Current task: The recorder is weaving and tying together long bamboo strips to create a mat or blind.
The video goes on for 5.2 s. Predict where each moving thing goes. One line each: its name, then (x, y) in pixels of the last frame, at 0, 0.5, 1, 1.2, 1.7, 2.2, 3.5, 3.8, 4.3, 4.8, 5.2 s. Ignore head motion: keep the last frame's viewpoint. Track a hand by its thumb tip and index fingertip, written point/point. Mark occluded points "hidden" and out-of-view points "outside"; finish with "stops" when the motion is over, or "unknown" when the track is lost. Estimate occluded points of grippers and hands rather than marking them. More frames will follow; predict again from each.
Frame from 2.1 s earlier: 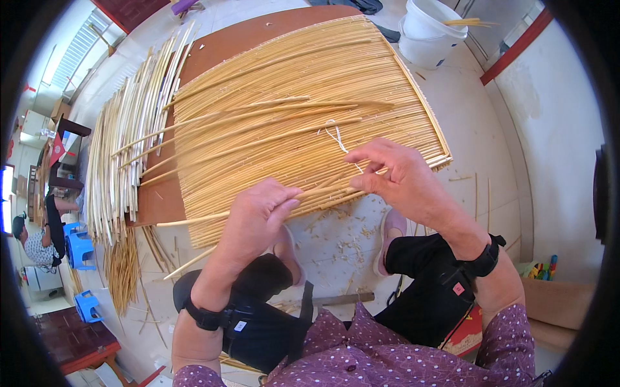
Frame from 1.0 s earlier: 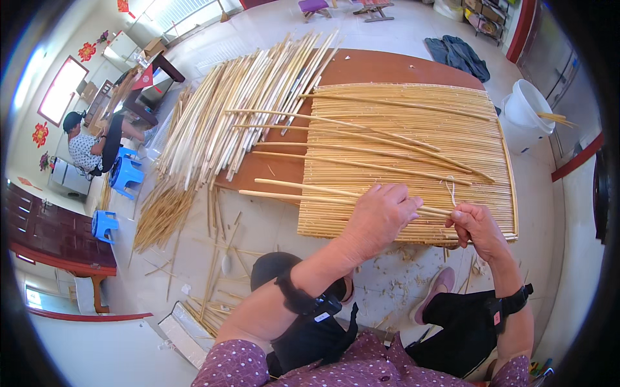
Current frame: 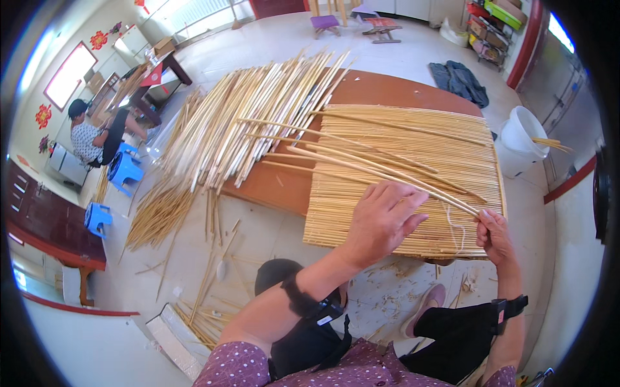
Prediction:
thick bamboo stalk: (387, 172) (363, 176) (422, 219) (435, 239) (413, 200) (369, 238) (363, 240) (362, 239) (376, 223) (374, 223) (369, 235)
thick bamboo stalk: (386, 176) (368, 171) (431, 222) (447, 244) (465, 238) (502, 267) (494, 260) (481, 258) (452, 247) (430, 224) (388, 244)
left hand: (419, 212)/(424, 189) (366, 160)/(382, 169) (432, 230)/(431, 244) (440, 255)/(434, 265) (410, 211)/(411, 204) (367, 241)/(370, 235) (366, 244)/(371, 236) (371, 243)/(376, 235) (369, 229)/(364, 228) (370, 230)/(373, 228) (373, 241)/(376, 236)
right hand: (480, 207)/(477, 217) (456, 243)/(451, 250) (449, 225)/(442, 218) (454, 224)/(445, 221) (488, 217)/(481, 216) (539, 236)/(529, 237) (542, 224)/(530, 227) (527, 218)/(516, 221) (486, 219)/(477, 221) (487, 214)/(483, 214) (458, 235)/(459, 245)

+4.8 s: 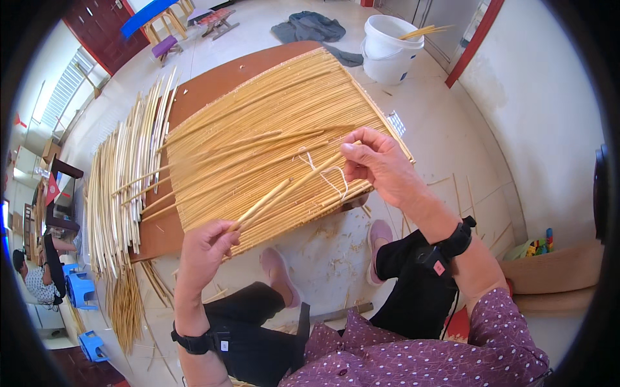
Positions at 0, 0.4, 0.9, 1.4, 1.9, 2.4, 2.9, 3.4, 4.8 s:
thick bamboo stalk: (237, 224) (240, 238) (236, 241) (238, 243) (239, 246) (242, 244) stops
thick bamboo stalk: (283, 195) (258, 237) (263, 237) (266, 236) (265, 238) (260, 243) (263, 240) (262, 240) (254, 244)
left hand: (235, 233)/(241, 229) (246, 241)/(248, 234) (245, 243)/(246, 239) (241, 246)/(243, 241) (246, 248)/(247, 241) (245, 247)/(245, 240) (245, 246)/(245, 238) (250, 244)/(250, 236) (254, 243)/(255, 235)
right hand: (341, 148)/(338, 149) (328, 185)/(338, 193) (341, 169)/(344, 171) (344, 172)/(346, 174) (339, 183)/(341, 182) (320, 274)/(318, 266) (314, 294)/(310, 288) (317, 293)/(306, 289) (314, 290)/(312, 283)

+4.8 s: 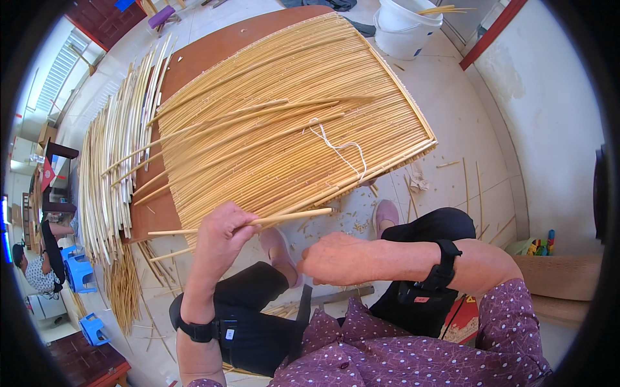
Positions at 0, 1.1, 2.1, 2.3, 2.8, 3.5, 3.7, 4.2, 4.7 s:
thick bamboo stalk: (242, 223) (245, 215) (263, 284) (256, 281) (262, 277) (264, 290) (258, 298) (209, 295) (218, 182)
thick bamboo stalk: (254, 226) (244, 224) (274, 282) (265, 282) (271, 280) (273, 288) (268, 295) (216, 293) (222, 180)
pair of thin bamboo stalks: hidden (444, 253) (398, 229) (397, 226) (385, 239) (443, 222) (457, 189) (322, 183) (261, 173)
left hand: (254, 225)/(255, 216) (247, 227)/(242, 232) (269, 290)/(267, 291) (261, 291)/(257, 292) (271, 290)/(265, 294) (269, 301)/(263, 292) (264, 308)/(261, 302) (222, 271)/(241, 265) (233, 144)/(248, 139)
right hand: (320, 278)/(317, 269) (461, 169)/(457, 174) (421, 252)/(421, 251) (419, 246)/(420, 245) (397, 252)/(399, 255) (439, 238)/(430, 244) (458, 221)/(448, 226) (326, 196)/(321, 220) (286, 206)/(286, 233)

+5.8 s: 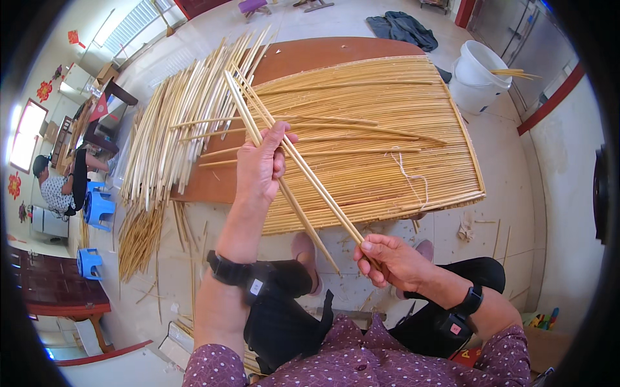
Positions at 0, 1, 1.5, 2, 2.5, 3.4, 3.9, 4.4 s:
thick bamboo stalk: (271, 164) (269, 152) (273, 156) (278, 156) (275, 157) (281, 159) (281, 164) (262, 179)
thick bamboo stalk: (275, 164) (273, 152) (277, 156) (281, 156) (279, 157) (284, 160) (284, 164) (265, 184)
pair of thin bamboo stalks: (305, 172) (299, 156) (298, 155) (304, 151) (304, 154) (311, 161) (323, 181) (366, 142)
left hand: (280, 122)/(286, 128) (281, 120)/(292, 112) (283, 120)/(291, 112) (287, 118)/(299, 112) (287, 121)/(300, 113) (300, 124)/(302, 138) (299, 122)/(297, 133) (266, 124)/(270, 123)
right hand: (365, 240)/(358, 256) (362, 248)/(354, 265) (364, 246)/(356, 259) (370, 239)/(358, 247) (372, 235)/(357, 246) (371, 241)/(359, 257) (390, 211)/(353, 253) (379, 206)/(374, 221)

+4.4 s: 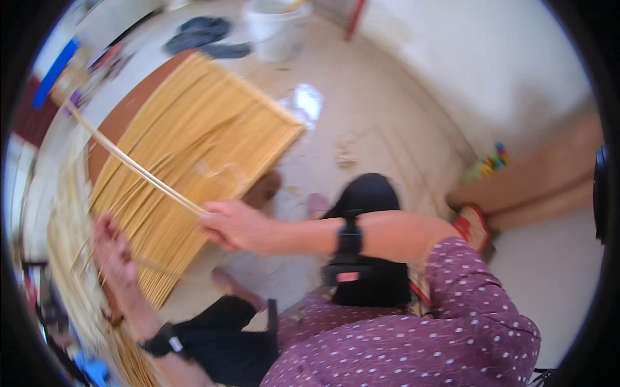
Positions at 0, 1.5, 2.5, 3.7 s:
thick bamboo stalk: (131, 259) (188, 258) (193, 292) (148, 365)
thick bamboo stalk: (136, 261) (190, 263) (196, 295) (154, 367)
pair of thin bamboo stalks: (150, 179) (392, 274) hidden hidden
left hand: (102, 218)/(106, 214) (163, 212)/(178, 214) (141, 250)/(160, 237) (106, 340)/(120, 330)
right hand: (202, 217)/(208, 232) (382, 286)/(380, 288) (360, 264)/(361, 262) (358, 250)/(365, 246)

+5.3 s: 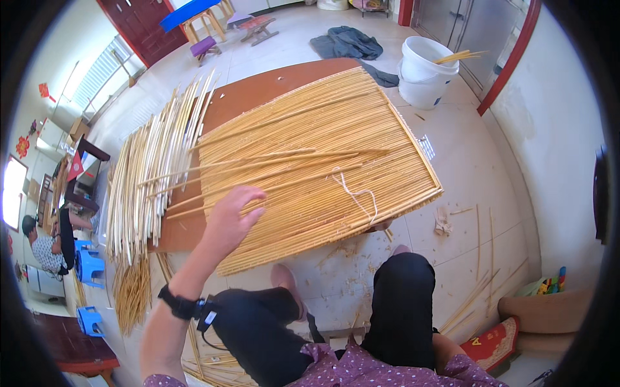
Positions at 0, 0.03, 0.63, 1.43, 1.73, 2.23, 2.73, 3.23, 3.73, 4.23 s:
pair of long bamboo stalks: (266, 187) (266, 187) (260, 203) (277, 233) (273, 237) (280, 240) (270, 247) (262, 248) (242, 224) (252, 197)
left hand: (258, 209)/(258, 193) (265, 204)/(265, 188) (279, 195)/(277, 190) (289, 233)/(283, 242) (283, 234)/(278, 247) (288, 239)/(277, 253) (293, 243)/(293, 237) (301, 248)/(307, 234) (287, 206)/(290, 198) (278, 171)/(280, 162)

